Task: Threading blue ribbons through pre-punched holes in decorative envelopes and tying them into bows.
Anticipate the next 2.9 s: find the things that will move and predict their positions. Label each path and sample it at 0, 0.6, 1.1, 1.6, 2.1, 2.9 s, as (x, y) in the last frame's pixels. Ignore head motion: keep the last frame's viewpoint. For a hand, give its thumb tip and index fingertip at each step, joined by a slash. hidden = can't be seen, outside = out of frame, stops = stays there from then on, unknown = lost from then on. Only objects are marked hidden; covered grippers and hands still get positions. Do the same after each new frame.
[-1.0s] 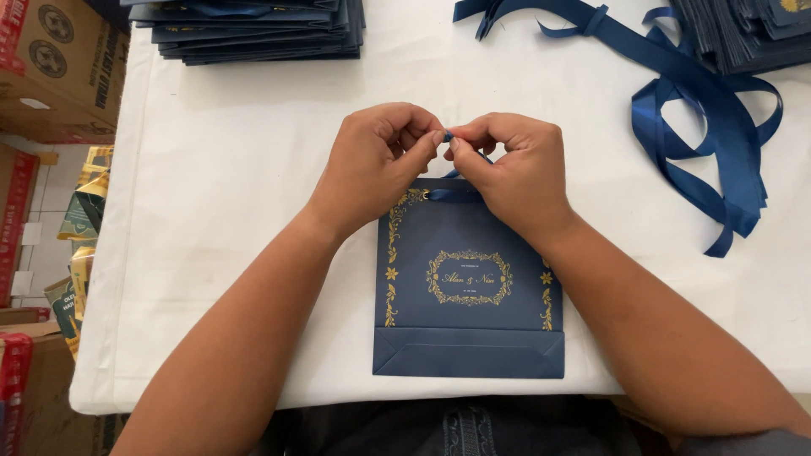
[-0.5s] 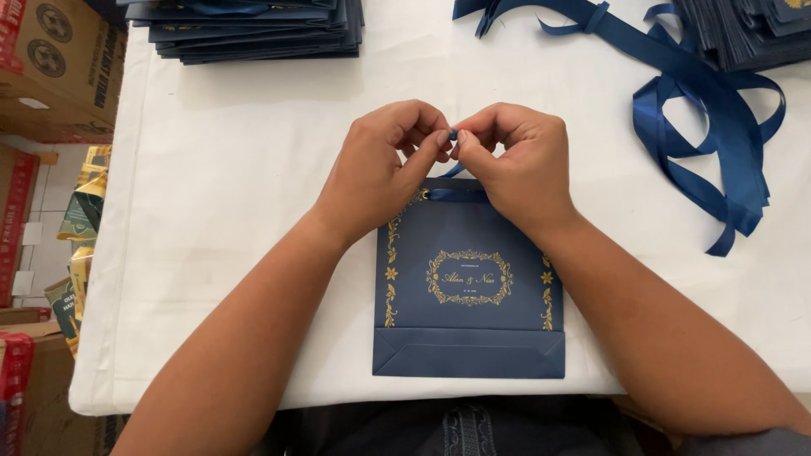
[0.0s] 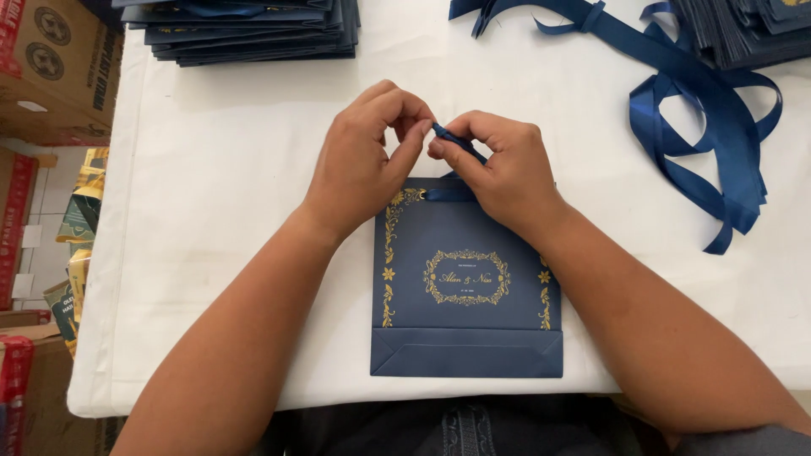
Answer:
navy envelope bag with gold ornament: (466, 279) (466, 279) (521, 306) (560, 352) (546, 315) (519, 251)
blue satin ribbon: (449, 137) (447, 126) (625, 167) (608, 300) (670, 329) (485, 283)
left hand: (422, 122)/(427, 130) (421, 114)/(427, 122) (501, 264)/(484, 239) (494, 369)/(477, 401) (447, 396)/(433, 426) (443, 325)/(392, 334)
right hand: (435, 143)/(438, 150) (449, 136)/(447, 145) (655, 134)/(651, 52) (576, 395)/(619, 336) outside/(655, 347) (496, 347)/(519, 233)

